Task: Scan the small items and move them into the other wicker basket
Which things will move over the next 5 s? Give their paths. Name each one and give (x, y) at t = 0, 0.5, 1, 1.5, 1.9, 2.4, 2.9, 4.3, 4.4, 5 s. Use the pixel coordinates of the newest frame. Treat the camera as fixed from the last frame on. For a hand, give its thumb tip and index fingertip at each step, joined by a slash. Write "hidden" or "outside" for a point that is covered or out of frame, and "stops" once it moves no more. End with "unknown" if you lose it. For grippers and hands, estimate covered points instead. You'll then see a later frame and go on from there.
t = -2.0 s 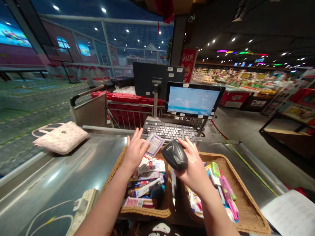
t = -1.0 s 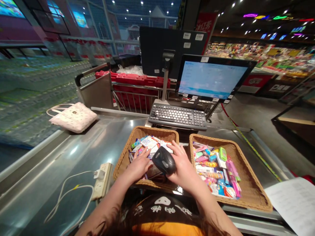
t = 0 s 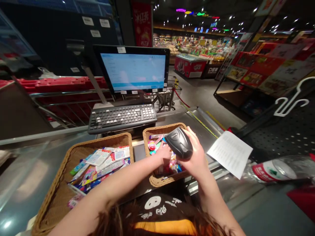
black handheld barcode scanner: (179, 144) (178, 140) (178, 137) (160, 140) (149, 139) (142, 143) (138, 146) (106, 163) (104, 165) (131, 153)
orange striped pen in clear wrapper: hidden hidden hidden (126, 123) (116, 120) (112, 119) (108, 120) (91, 171) (88, 177) (89, 178)
right hand: (175, 153)/(180, 133) (176, 148)/(177, 131) (173, 144)/(181, 124) (156, 147)/(161, 124) (148, 148)/(146, 128) (144, 152)/(137, 136) (142, 156)/(133, 138) (115, 171)/(100, 160) (113, 174)/(99, 163) (136, 164)/(127, 147)

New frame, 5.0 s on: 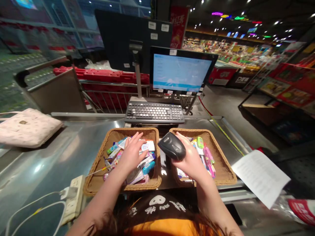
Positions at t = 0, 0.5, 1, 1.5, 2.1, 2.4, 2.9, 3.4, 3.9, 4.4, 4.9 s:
black handheld barcode scanner: (172, 147) (214, 144) (219, 138) (224, 140) (215, 142) (210, 142) (211, 142) (210, 143) (207, 142) (190, 146) (179, 146)
yellow striped stick packet: (191, 154) (191, 154) (191, 154) (194, 151) (179, 139) (177, 142) (178, 140) (178, 140) (177, 118) (164, 120) (150, 127)
left hand: (146, 149)/(147, 144) (187, 152)/(191, 147) (187, 160)/(189, 156) (192, 146)/(192, 147) (170, 136)/(170, 140) (168, 138)/(168, 142) (170, 137)/(170, 140) (168, 139)/(166, 143) (165, 122)/(162, 128) (153, 126)/(151, 133) (139, 134)/(138, 142)
right hand: (174, 158)/(170, 140) (212, 152)/(214, 137) (217, 146)/(218, 133) (220, 147)/(224, 133) (212, 150)/(216, 133) (207, 149)/(211, 133) (207, 148)/(210, 132) (207, 150)/(210, 134) (203, 149)/(206, 132) (191, 154)/(185, 140) (181, 157)/(176, 142)

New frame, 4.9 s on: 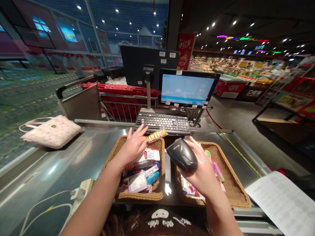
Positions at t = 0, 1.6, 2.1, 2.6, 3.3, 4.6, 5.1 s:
black handheld barcode scanner: (182, 155) (228, 159) (234, 156) (232, 155) (220, 151) (180, 150) (162, 151)
yellow striped stick packet: (156, 136) hidden hidden hidden hidden (156, 178) (156, 178)
long white packet with purple end: hidden hidden hidden hidden (188, 131) (155, 128) (130, 153)
left hand: (146, 142)/(144, 149) (189, 174)/(193, 164) (193, 185)/(201, 176) unknown
right hand: (184, 166)/(179, 151) (222, 166)/(232, 148) (228, 163)/(236, 147) (227, 163)/(235, 148) (213, 158)/(221, 140) (183, 162)/(178, 143) (164, 162)/(159, 148)

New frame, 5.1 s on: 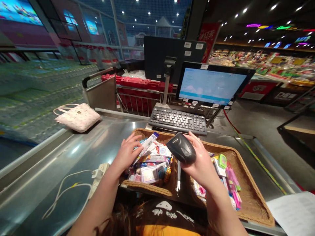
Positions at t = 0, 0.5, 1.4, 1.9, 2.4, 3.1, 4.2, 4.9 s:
black handheld barcode scanner: (181, 149) (171, 149) (262, 163) (281, 166) (275, 163) (278, 164) (215, 158) (204, 157)
long white packet with purple end: (146, 146) (143, 154) (138, 169) (138, 169) hidden hidden hidden hidden
lime green correction tape: (222, 161) (222, 161) (222, 161) (222, 161) (226, 161) (221, 155) (186, 129) (172, 132)
left hand: (143, 147)/(143, 151) (133, 165)/(135, 169) (213, 163)/(212, 155) (232, 165)/(232, 156) (227, 164)/(231, 163) (225, 158)/(226, 156) (182, 128)/(187, 126) (166, 132)/(171, 130)
right hand: (183, 160)/(179, 146) (174, 160)/(169, 146) (252, 171)/(266, 154) (270, 172)/(284, 158) (265, 168)/(277, 155) (270, 171)/(283, 155) (217, 167)/(213, 149) (206, 166)/(201, 149)

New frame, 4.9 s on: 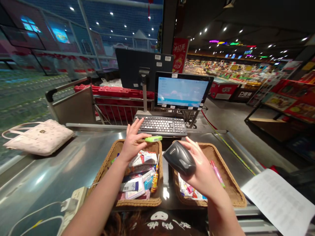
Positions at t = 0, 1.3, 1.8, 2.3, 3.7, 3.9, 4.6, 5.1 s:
black handheld barcode scanner: (180, 158) (179, 162) (217, 156) (222, 155) (174, 159) (170, 161) (155, 165) (141, 169)
lime green correction tape: (154, 139) hidden (152, 157) stops
pink carded stationery pack: hidden hidden hidden hidden (155, 131) (147, 133) (118, 147) (113, 157)
left hand: (145, 140)/(151, 137) (164, 157)/(167, 152) unknown
right hand: (182, 167)/(176, 151) (181, 174)/(177, 155) (214, 165)/(217, 148) (220, 163)/(223, 147) (178, 169)/(170, 153) (175, 172)/(165, 156) (161, 175)/(152, 159) (146, 180)/(138, 167)

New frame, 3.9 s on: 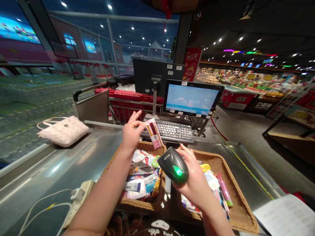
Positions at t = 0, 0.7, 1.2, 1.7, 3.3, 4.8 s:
black handheld barcode scanner: (173, 165) (158, 167) (145, 169) (142, 170) (234, 169) (205, 163)
pink carded stationery pack: (154, 134) (128, 144) (122, 154) (124, 157) (152, 152) hidden
left hand: (146, 123)/(146, 128) (127, 133)/(129, 138) (121, 145)/(123, 148) (121, 149)/(121, 152) (205, 156)/(206, 159) (177, 119)/(177, 123)
right hand: (178, 177)/(169, 159) (163, 177)/(156, 160) (149, 181)/(142, 167) (146, 182)/(140, 167) (230, 176)/(234, 159) (203, 173)/(202, 153)

